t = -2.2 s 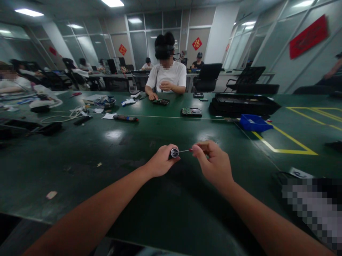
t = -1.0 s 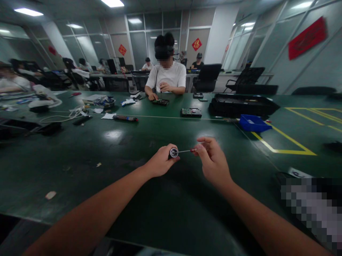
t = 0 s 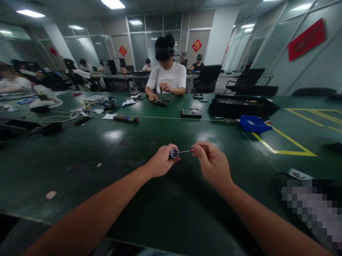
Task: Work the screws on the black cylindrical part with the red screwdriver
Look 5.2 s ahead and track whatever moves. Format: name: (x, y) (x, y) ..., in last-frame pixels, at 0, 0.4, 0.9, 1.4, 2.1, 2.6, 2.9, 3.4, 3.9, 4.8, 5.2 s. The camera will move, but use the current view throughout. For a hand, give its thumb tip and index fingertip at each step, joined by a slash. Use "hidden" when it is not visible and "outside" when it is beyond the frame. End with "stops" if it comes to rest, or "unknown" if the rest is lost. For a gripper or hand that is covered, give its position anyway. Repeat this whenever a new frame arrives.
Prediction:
right hand: (195, 146)/(192, 148) (193, 148)/(192, 148) (196, 149)/(190, 146) (194, 150)/(190, 144) (191, 152)/(188, 146) (192, 152)/(189, 144) (195, 149)/(195, 146) (204, 139)/(201, 142) (199, 145)/(197, 147) (196, 148)/(194, 148) (196, 148)/(193, 149)

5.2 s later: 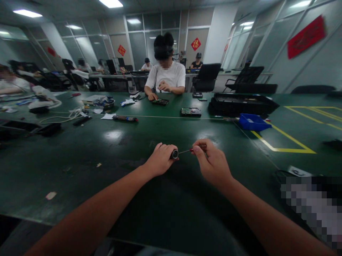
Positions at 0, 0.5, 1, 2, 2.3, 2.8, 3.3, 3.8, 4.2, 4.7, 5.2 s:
red screwdriver: (192, 150) (191, 150) (192, 151) (192, 150) (194, 150) (192, 151) (201, 146) (186, 155) (192, 155) stops
small round black insert: (175, 154) (175, 154) (176, 153) (176, 154) (176, 153) (177, 156) (179, 160) (179, 159) (182, 154) (180, 156) (179, 156)
left hand: (178, 158)/(177, 154) (177, 158)/(177, 154) (177, 157)/(177, 153) (177, 158)/(177, 153) (175, 156)/(177, 152) (174, 158)/(178, 154) (174, 157)/(176, 153) (174, 152)/(174, 147) (176, 156)/(177, 152) (181, 161)/(183, 156) (180, 160)/(184, 155)
right hand: (195, 147)/(193, 148) (194, 147)/(192, 148) (195, 148)/(193, 148) (195, 149)/(193, 147) (195, 148)/(194, 147) (194, 148)/(193, 148) (194, 145)/(195, 148) (180, 157)/(182, 158) (185, 154)/(181, 154) (184, 156)/(183, 159) (182, 157)/(184, 155)

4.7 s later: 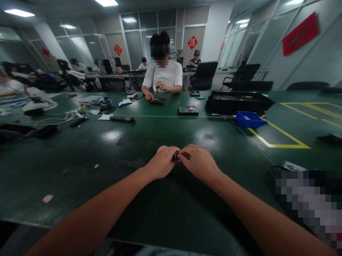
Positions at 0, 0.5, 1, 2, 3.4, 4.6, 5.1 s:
red screwdriver: (187, 156) (188, 154) (188, 154) (184, 152) (190, 145) (189, 146) (191, 144)
small round black insert: (177, 155) (177, 155) (177, 155) (178, 155) (172, 149) stops
left hand: (178, 159)/(180, 155) (178, 159)/(181, 154) (177, 159)/(180, 155) (176, 159)/(183, 154) (176, 154)/(176, 150) stops
right hand: (181, 155)/(180, 157) (179, 155)/(181, 154) (179, 154)/(183, 153) (179, 155)/(181, 151) (194, 141)/(191, 142) (193, 143)/(190, 141) (197, 139)/(194, 140)

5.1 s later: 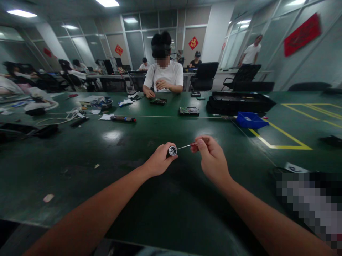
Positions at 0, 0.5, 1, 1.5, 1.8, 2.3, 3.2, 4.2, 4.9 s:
red screwdriver: (192, 145) (190, 151) (191, 153) (189, 151) (190, 147) (193, 145) (189, 150) (190, 147) (189, 147)
right hand: (198, 139)/(195, 140) (187, 150)/(192, 152) (184, 152)/(192, 154) (188, 150)/(186, 149) (194, 145)/(191, 144) (200, 139)/(196, 141) (186, 151)/(189, 151) (194, 143)/(191, 143) (193, 143)/(191, 144)

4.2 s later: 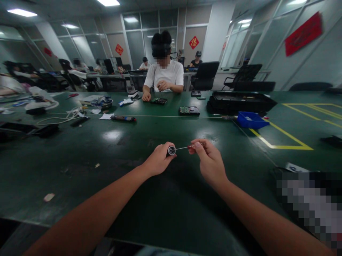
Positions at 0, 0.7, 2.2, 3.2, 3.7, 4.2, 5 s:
right hand: (195, 143)/(192, 143) (194, 143)/(191, 143) (191, 147)/(188, 147) (197, 140)/(194, 142) (188, 147)/(194, 152) (189, 150)/(187, 148) (201, 136)/(197, 140)

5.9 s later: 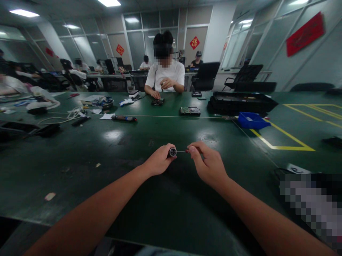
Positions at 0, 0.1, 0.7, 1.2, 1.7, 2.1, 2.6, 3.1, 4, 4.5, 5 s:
red screwdriver: (189, 151) (189, 149) (192, 145) (190, 149) (189, 151) (190, 148) (193, 144) (190, 146) (189, 150) (192, 145) (192, 145)
right hand: (191, 148)/(188, 147) (192, 145)/(190, 144) (198, 139)/(194, 141) (190, 147)/(192, 149) (190, 149)/(187, 144) (193, 144)/(191, 143) (199, 138)/(195, 141) (194, 142)/(191, 143) (188, 152)/(185, 147) (199, 138)/(194, 142) (197, 140)/(194, 142)

